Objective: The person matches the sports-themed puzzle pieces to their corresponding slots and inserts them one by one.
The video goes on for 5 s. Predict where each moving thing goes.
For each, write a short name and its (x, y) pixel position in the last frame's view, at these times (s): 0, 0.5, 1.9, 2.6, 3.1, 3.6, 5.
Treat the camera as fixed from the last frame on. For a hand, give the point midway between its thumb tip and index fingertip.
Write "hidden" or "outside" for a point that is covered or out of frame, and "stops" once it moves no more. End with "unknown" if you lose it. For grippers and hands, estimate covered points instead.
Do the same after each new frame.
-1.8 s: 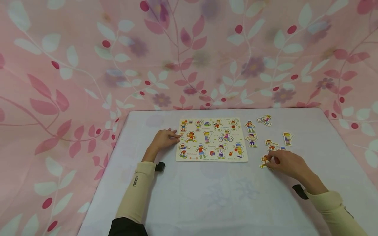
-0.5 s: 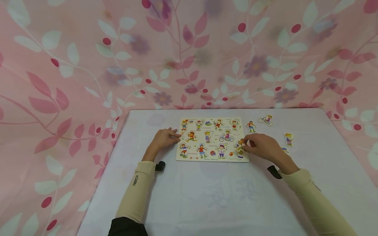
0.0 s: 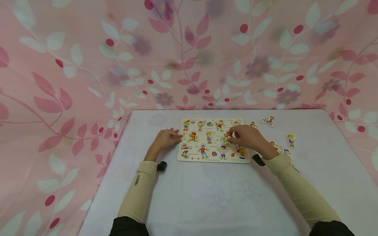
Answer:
running child puzzle piece: (227, 138) (219, 134) (192, 137) stops
right hand: (228, 140) (217, 136) (193, 137) (193, 138) (198, 136) (208, 140) (255, 142)

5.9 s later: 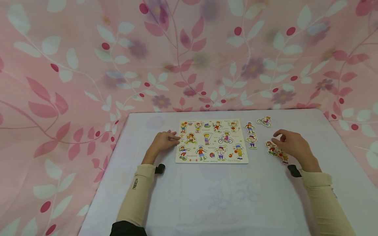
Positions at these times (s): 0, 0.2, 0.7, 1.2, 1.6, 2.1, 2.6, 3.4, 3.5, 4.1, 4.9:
blond child in purple puzzle piece: hidden hidden (287, 140) (288, 140) (284, 138) (273, 138) (258, 138) (225, 135) (221, 136) (212, 137) (207, 139)
right hand: (273, 140) (277, 140) (285, 141) (289, 142) (285, 141) (273, 141) (258, 141) (224, 136) (221, 136) (211, 137) (205, 140)

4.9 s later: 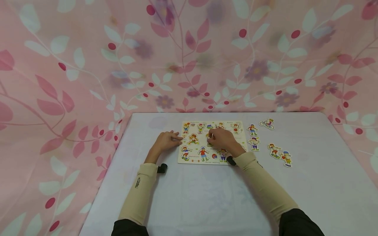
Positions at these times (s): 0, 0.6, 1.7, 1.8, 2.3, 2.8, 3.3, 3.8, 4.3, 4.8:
right hand: (208, 140) (209, 142) (238, 131) (241, 131) (257, 131) (267, 126) stops

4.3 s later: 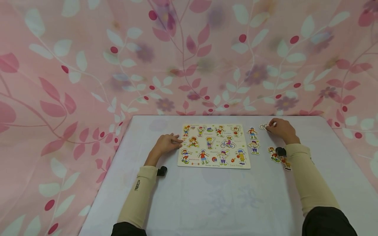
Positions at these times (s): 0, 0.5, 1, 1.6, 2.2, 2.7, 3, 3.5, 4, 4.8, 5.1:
cyclist puzzle piece: (267, 126) (265, 126) (264, 128) (257, 132) (245, 137) (233, 141) (229, 143) stops
right hand: (268, 128) (268, 128) (266, 129) (259, 134) (246, 138) (234, 142) (229, 143) (228, 144) (227, 144) (234, 139) (239, 139)

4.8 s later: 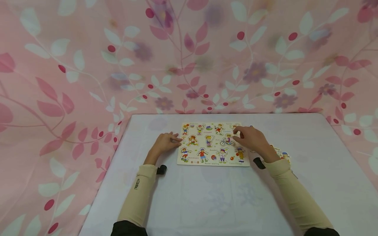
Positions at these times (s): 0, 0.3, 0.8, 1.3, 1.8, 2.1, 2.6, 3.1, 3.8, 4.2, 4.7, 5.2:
skateboarder puzzle piece: (273, 152) (273, 152) (273, 152) (273, 152) (273, 152) (273, 152) (272, 151) (261, 149) (232, 151) (217, 149) (202, 150) (188, 152)
right hand: (233, 137) (238, 137) (252, 139) (267, 147) (273, 152) (273, 153) (273, 152) (262, 150) (231, 150) (216, 148) (201, 149) (186, 151)

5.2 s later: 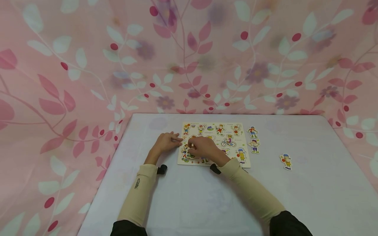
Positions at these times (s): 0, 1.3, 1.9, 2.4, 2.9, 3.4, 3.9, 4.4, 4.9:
right hand: (187, 151) (185, 154) (193, 147) (209, 142) (229, 138) (244, 134) (251, 131) (253, 133) (249, 132)

